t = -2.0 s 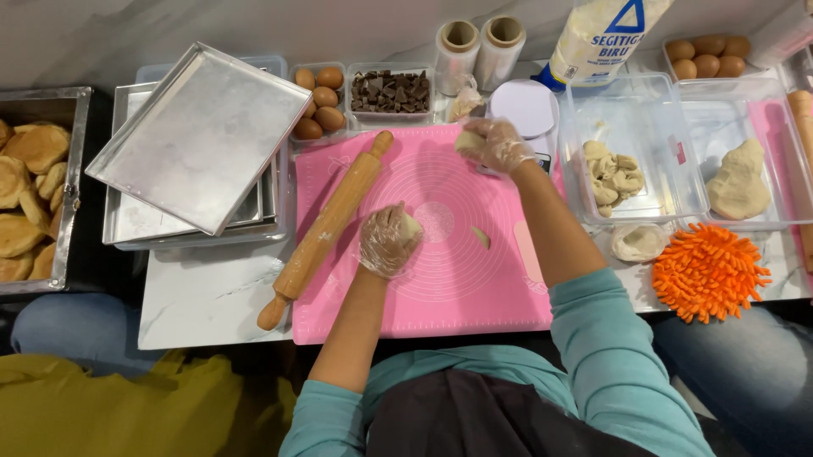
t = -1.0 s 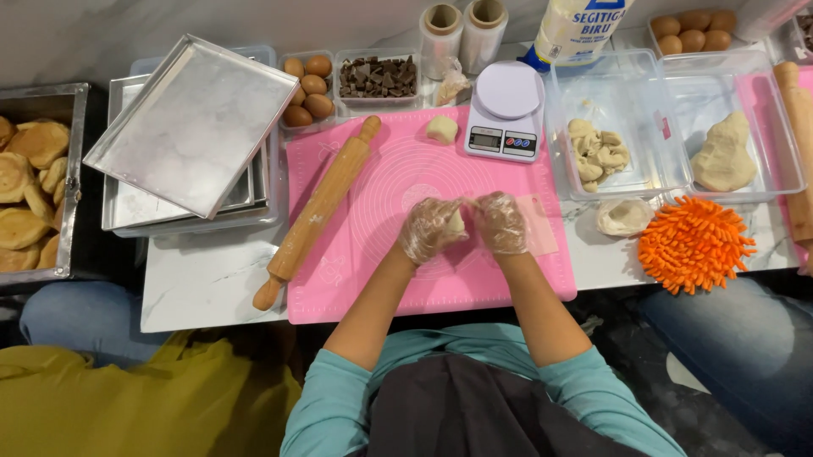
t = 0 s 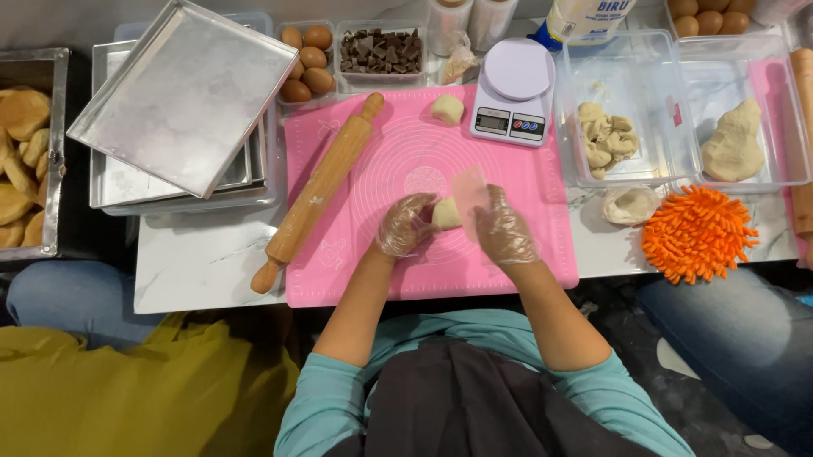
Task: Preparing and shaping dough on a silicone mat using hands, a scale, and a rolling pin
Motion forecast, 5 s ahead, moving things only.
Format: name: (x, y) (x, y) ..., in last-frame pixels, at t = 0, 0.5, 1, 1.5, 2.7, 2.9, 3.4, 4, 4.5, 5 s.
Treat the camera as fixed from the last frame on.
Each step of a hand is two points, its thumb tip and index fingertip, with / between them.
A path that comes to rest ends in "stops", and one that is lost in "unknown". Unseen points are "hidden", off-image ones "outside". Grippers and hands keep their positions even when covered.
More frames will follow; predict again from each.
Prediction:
pink dough scraper: (471, 197) (444, 203) (448, 186) (534, 207) stops
cylindrical dough portion: (446, 213) (439, 215) (438, 214) (462, 204) (485, 170) (534, 75) (524, 68) stops
small dough lump: hidden hidden hidden (437, 213) (420, 203) (422, 201) (423, 200) (418, 201) (421, 202) (407, 197)
left hand: (444, 231)/(435, 194) (449, 229)/(441, 199) (448, 230)/(440, 203) (454, 234)/(449, 197) (431, 211)/(425, 187) (431, 211)/(424, 184) (433, 208)/(424, 182) (425, 207)/(423, 188) (429, 207)/(426, 187) (410, 199)/(413, 179)
right hand: (476, 210)/(490, 185) (447, 226)/(458, 200) (450, 192)/(467, 174) (508, 212)/(540, 172) (478, 173)/(486, 155) (541, 67)/(551, 55) (544, 58)/(543, 33) (645, 103)/(660, 110) (571, 89)/(631, 62) (520, 72)/(538, 67)

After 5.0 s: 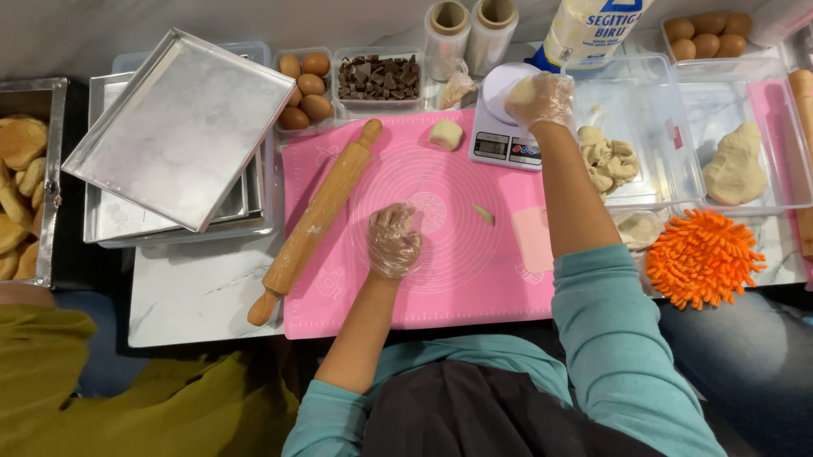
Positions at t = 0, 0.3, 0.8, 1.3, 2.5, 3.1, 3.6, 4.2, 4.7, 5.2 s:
pink dough scraper: (532, 239) (532, 239) (532, 239) (500, 226) (482, 212) (542, 234) stops
cylindrical dough portion: (521, 95) (476, 197) (460, 232) (461, 231) (458, 235) (456, 236) (525, 98) stops
left hand: (409, 228)/(411, 208) (412, 221)/(407, 203) (456, 252)/(453, 214) (466, 251)/(459, 225) (466, 246)/(461, 231) (461, 241)/(447, 211) (407, 217)/(395, 206) (388, 219)/(374, 204) (408, 220)/(383, 216) (405, 216)/(384, 216)
right hand: (517, 99)/(534, 94) (481, 207)/(473, 181) (521, 258)/(564, 225) (500, 228)/(519, 210) (483, 209)/(497, 196) (455, 245)/(461, 217) (521, 101)/(535, 85) (628, 89)/(619, 89) (631, 98)/(618, 98) (612, 94)/(601, 98)

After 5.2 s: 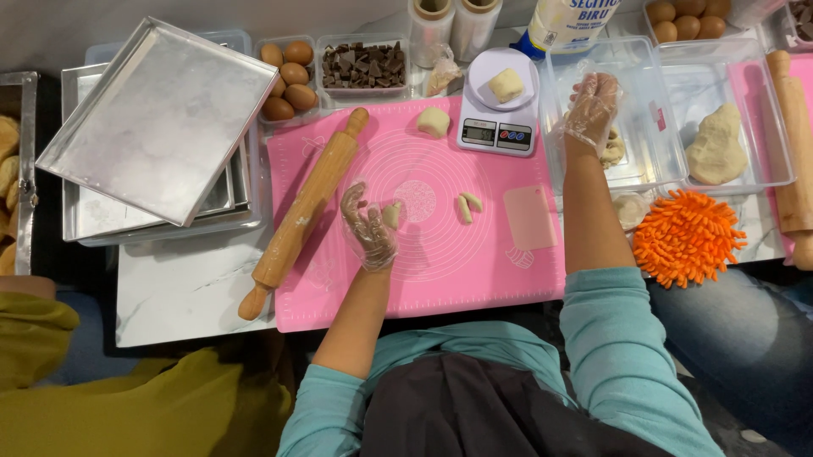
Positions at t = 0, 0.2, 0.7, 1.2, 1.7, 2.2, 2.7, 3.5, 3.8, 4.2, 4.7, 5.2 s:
cylindrical dough portion: (506, 85) (506, 85) (500, 83) (396, 135) stops
small dough lump: (391, 215) (391, 215) (391, 215) (391, 215) (391, 215) (410, 214) (435, 218) (481, 195) stops
left hand: (393, 203)/(371, 202) (393, 205)/(370, 203) (391, 198)/(367, 200) (388, 201)/(371, 190) (352, 200)/(359, 188) (423, 226)/(413, 201) (452, 243)/(442, 205) (368, 200)/(365, 188) stops
right hand: (595, 76)/(585, 80) (584, 76)/(578, 79) (486, 92)/(506, 64) (382, 145)/(387, 100) (458, 214)/(467, 189) (457, 210)/(459, 196) (437, 217)/(441, 192) (566, 150)/(601, 122) (572, 177)/(605, 118) (567, 176)/(588, 134) (569, 157)/(585, 129) (562, 126)/(568, 112)

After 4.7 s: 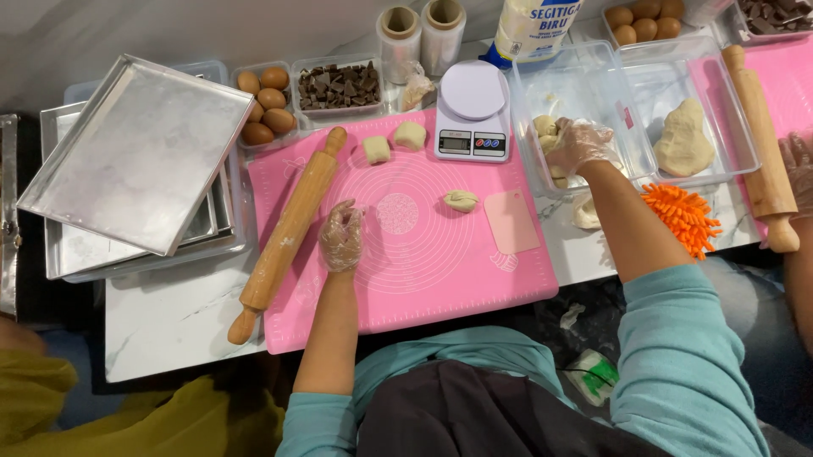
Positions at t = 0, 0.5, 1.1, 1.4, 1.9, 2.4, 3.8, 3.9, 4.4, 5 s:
round dough ball: hidden (544, 119) (467, 184) (414, 231) (412, 229) (406, 239) (406, 237) (401, 235) (402, 229) (470, 169)
left hand: (356, 211)/(353, 202) (356, 211)/(353, 202) (362, 214)/(358, 202) (401, 241)/(396, 217) (411, 250)/(407, 220) (411, 242)/(404, 219) (377, 221)/(382, 217) (364, 218)/(371, 211) (355, 212)/(359, 205) (355, 213)/(357, 203)
right hand: (543, 159)/(556, 131) (532, 129)/(538, 116) (469, 179)/(475, 162) (420, 233)/(431, 186) (404, 246)/(403, 216) (405, 267)/(408, 222) (406, 260)/(408, 218) (401, 270)/(402, 229) (402, 250)/(397, 229) (460, 168)/(462, 161)

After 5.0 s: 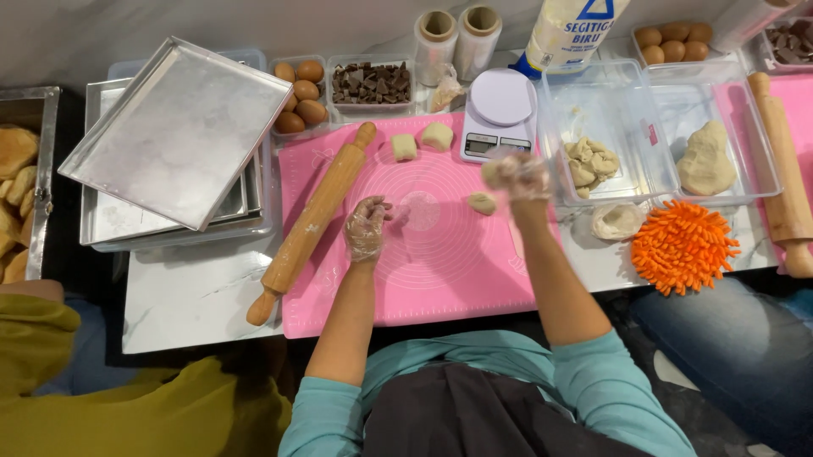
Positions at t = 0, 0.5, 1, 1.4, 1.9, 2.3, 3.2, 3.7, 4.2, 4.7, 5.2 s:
round dough ball: (497, 174) (504, 103) (508, 97) (508, 97) (508, 97) (508, 102) (437, 152) stops
left hand: (382, 208)/(385, 199) (380, 204)/(381, 195) (365, 196)/(366, 190) (354, 201)/(354, 192) (357, 199)/(356, 191) (364, 194)/(361, 184) (362, 199)/(342, 184) (362, 200)/(341, 185) (364, 200)/(348, 185) (367, 199)/(354, 185) (367, 199)/(356, 186)
right hand: (488, 172)/(491, 165) (511, 89)/(511, 92) (612, 69)/(604, 53) (633, 114)/(623, 115) (641, 110)/(635, 105) (496, 107)/(515, 78) (430, 165)/(430, 147) (407, 152)/(406, 134) (622, 136)/(640, 121) (579, 195)/(579, 150) (585, 176)/(597, 163)

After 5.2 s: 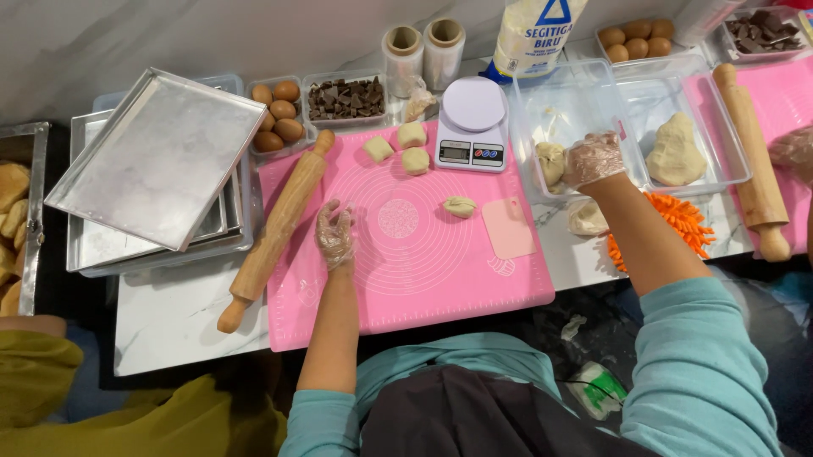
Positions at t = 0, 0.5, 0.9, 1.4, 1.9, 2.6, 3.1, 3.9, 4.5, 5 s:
irregular dough lump: hidden hidden hidden hidden hidden hidden (592, 172) (600, 153) (447, 219) (400, 247)
left hand: (345, 208)/(334, 197) (349, 210)/(340, 199) (349, 211)/(339, 200) (346, 211)/(340, 201) (346, 211)/(340, 200) (346, 211)/(339, 201) (345, 209)/(342, 201) (348, 212)/(342, 202) (351, 211)/(347, 201) (442, 258)/(428, 210)
right hand: (561, 174)/(571, 161) (570, 181)/(573, 171) (562, 177)/(578, 164) (567, 153)/(569, 149) (569, 172)/(574, 168) (564, 161)/(585, 150) (635, 154)/(634, 137) (615, 130)/(609, 127) (470, 179)/(454, 203) (484, 201)/(463, 184)

